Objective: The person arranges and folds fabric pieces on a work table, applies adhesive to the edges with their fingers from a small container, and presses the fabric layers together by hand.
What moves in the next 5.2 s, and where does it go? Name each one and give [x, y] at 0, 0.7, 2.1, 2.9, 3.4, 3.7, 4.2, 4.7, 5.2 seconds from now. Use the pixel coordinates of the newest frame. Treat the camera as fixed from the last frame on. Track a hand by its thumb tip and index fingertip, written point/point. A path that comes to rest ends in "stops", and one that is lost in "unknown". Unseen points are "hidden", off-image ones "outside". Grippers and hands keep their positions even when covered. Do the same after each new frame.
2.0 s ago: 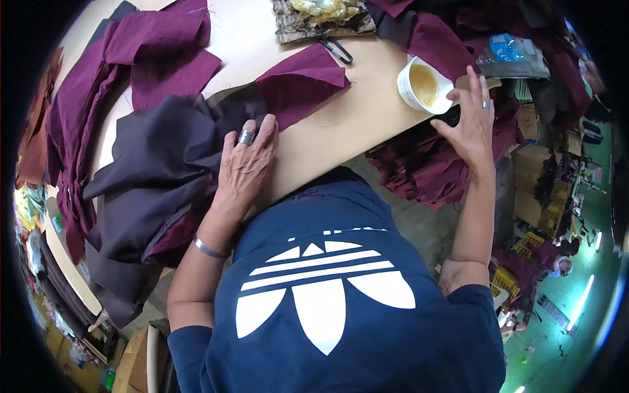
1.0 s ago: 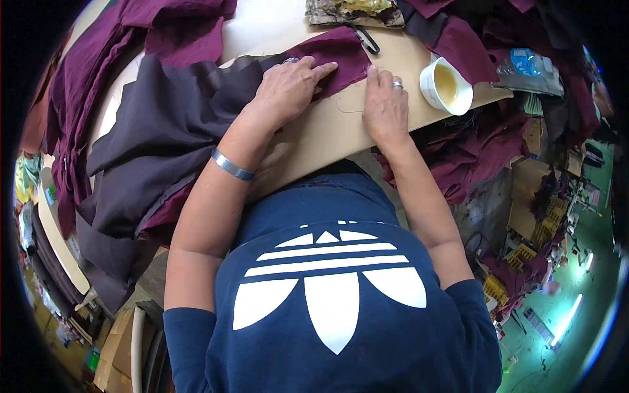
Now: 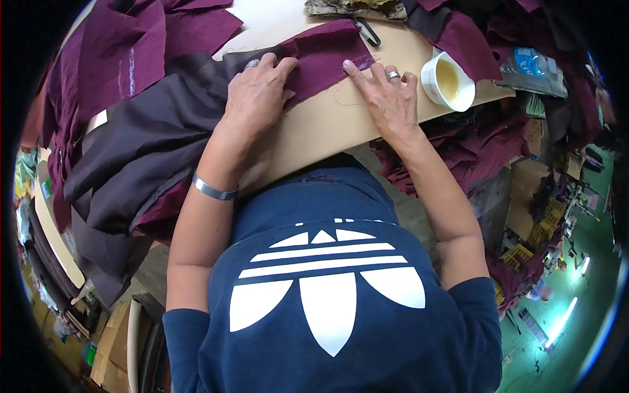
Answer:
maroon garment with dark gray lining: [172, 128] [176, 129] [168, 138] [164, 145] [163, 145] [162, 144] [159, 147] [162, 146] [149, 154]
left hand: [288, 90]/[294, 61] [280, 95]/[288, 65] [280, 96]/[287, 66] [255, 104]/[260, 90] [241, 117]/[241, 105] [241, 117]/[240, 105] [242, 116]/[254, 91] [238, 117]/[253, 91] [234, 155]/[231, 116]
right hand: [370, 89]/[347, 63] [425, 95]/[429, 69] [324, 115]/[310, 88] [332, 103]/[305, 78] [296, 125]/[275, 97] [286, 132]/[267, 105] [286, 133]/[269, 109] [282, 135]/[258, 116] [325, 69]/[296, 28]

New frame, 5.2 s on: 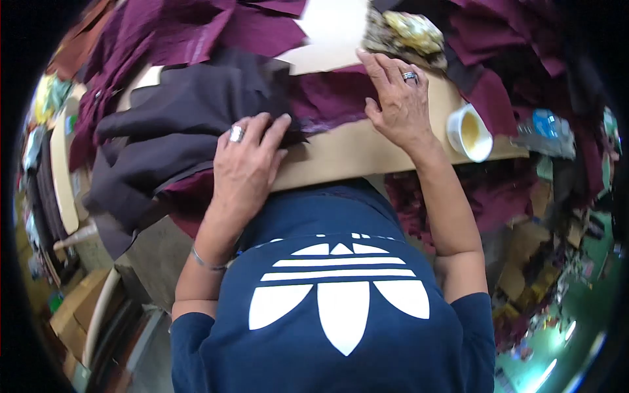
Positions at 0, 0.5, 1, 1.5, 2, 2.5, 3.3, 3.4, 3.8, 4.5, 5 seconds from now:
maroon garment with dark gray lining: [201, 123] [174, 134] [63, 167] [181, 132] [163, 123] [157, 130] [147, 147] [150, 147] [153, 133] [170, 116] [176, 124]
left hand: [278, 151]/[287, 115] [203, 158]/[194, 153] [57, 173]/[56, 161] [118, 154]/[118, 154] [108, 135]/[107, 138] [226, 146]/[225, 129] [188, 123]/[204, 110] [190, 114]/[206, 101] [200, 108]/[214, 98] [215, 104]/[206, 93] [257, 125]/[253, 116]
right hand: [372, 99]/[359, 57] [368, 85]/[339, 44] [291, 89]/[269, 35] [387, 54]/[405, 29] [303, 60]/[324, 19] [286, 93]/[286, 40] [302, 163]/[252, 122] [290, 153]/[254, 100] [213, 79]/[230, 42] [263, 36]/[253, 6] [263, 42]/[263, 9]

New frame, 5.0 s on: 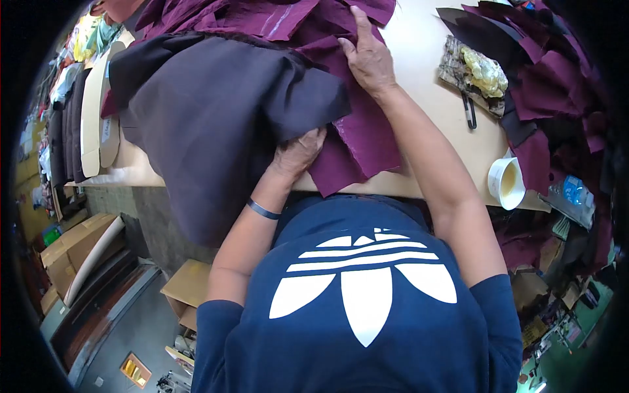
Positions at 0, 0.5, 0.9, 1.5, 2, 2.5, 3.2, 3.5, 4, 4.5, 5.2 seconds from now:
maroon garment with dark gray lining: [236, 98] [247, 108] [252, 107] [259, 109] [260, 103] [260, 102] [255, 102] [255, 96] [255, 98] [253, 95] [250, 93]
left hand: [321, 123]/[318, 113] [341, 148]/[356, 136] [350, 162]/[366, 149] [359, 174]/[381, 160] [346, 157]/[368, 141] [337, 148]/[362, 133] [335, 148]/[366, 138] [335, 131]/[358, 119] [328, 126]/[352, 114] [319, 111]/[343, 97] [320, 100]/[339, 88]
right hand: [346, 42]/[354, 9] [376, 102]/[382, 61] [395, 131]/[399, 99] [398, 136]/[400, 108] [389, 111]/[387, 78] [390, 112]/[383, 83] [383, 91]/[373, 64] [382, 91]/[373, 62] [377, 77]/[368, 49] [377, 67]/[374, 30] [367, 55]/[365, 20]

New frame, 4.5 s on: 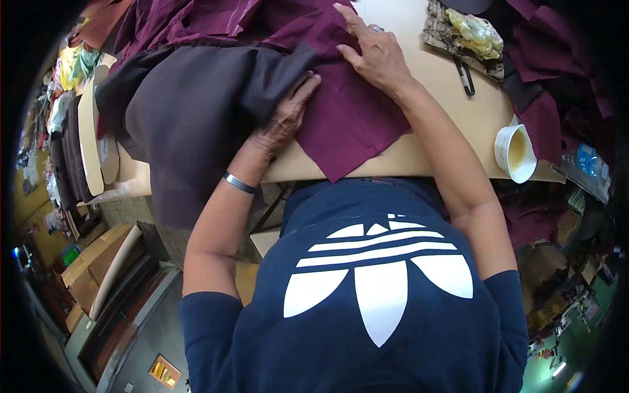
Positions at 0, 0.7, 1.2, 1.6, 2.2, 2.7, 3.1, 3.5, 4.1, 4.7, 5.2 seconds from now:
maroon garment with dark gray lining: [226, 93] [224, 91] [226, 81] [223, 83] [222, 81] [221, 78] [222, 80] [220, 78] [216, 76] [244, 67] [240, 67]
left hand: [299, 97]/[321, 78] [299, 85]/[315, 70] [296, 86]/[313, 63] [295, 83]/[314, 65] [290, 28]/[279, 15] [292, 30]/[287, 26] [292, 30]/[288, 26] [291, 28]/[286, 27] [291, 37]/[288, 26] [297, 39]/[291, 29] [286, 43]/[290, 30]
right hand: [352, 41]/[338, 2] [339, 31]/outside [329, 28]/outside [340, 32]/[327, 3] [317, 87]/[301, 69] [319, 83]/[298, 62] [313, 80]/[292, 58] [306, 80]/[292, 62] [371, 147]/[360, 135] [497, 170]/[515, 148] [508, 181]/[524, 165]

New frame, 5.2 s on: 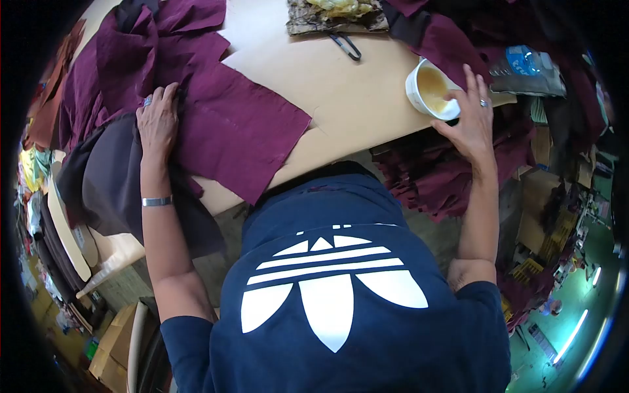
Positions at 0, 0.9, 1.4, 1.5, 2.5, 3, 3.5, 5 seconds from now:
maroon garment with dark gray lining: [147, 133] [143, 159] [139, 158] [140, 158] [143, 159] [146, 147] stops
right hand: [437, 124]/[447, 99] [205, 106]/[186, 105] [236, 113]/[214, 119] [229, 112]/[207, 116] [279, 146]/[252, 142] [430, 121]/[432, 89] [436, 129]/[443, 114] [311, 164]/[288, 159]

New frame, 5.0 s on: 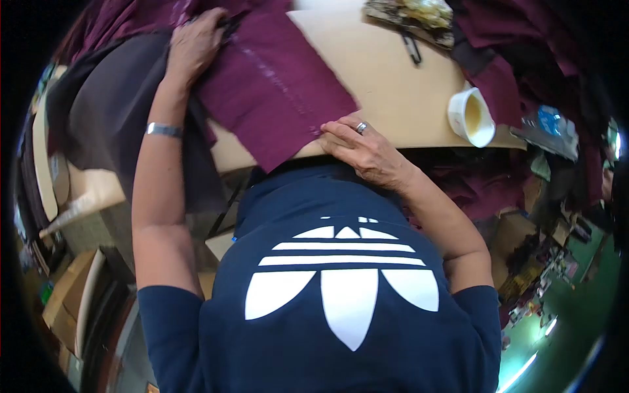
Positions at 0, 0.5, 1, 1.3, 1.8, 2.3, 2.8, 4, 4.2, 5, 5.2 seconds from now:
maroon garment with dark gray lining: [162, 79] [161, 68] [154, 81] [149, 89] [147, 94] [151, 94] [148, 94] [163, 91] [155, 101] [155, 107] [158, 106]
left hand: [220, 26]/[223, 15] [219, 26]/[223, 13] [221, 28]/[223, 20] [222, 26]/[220, 19] [224, 25]/[219, 19] [223, 26]/[221, 20] [223, 25]/[225, 16] [238, 91]/[220, 60] stops
right hand: [350, 145]/[330, 134] [464, 148]/[473, 122] [430, 110]/[432, 92] [259, 50]/[235, 48] [265, 51]/[241, 54] [274, 72]/[252, 73] [281, 81]/[257, 72] [460, 143]/[468, 133] [314, 106]/[287, 97] [312, 113]/[287, 109] [336, 140]/[312, 134]

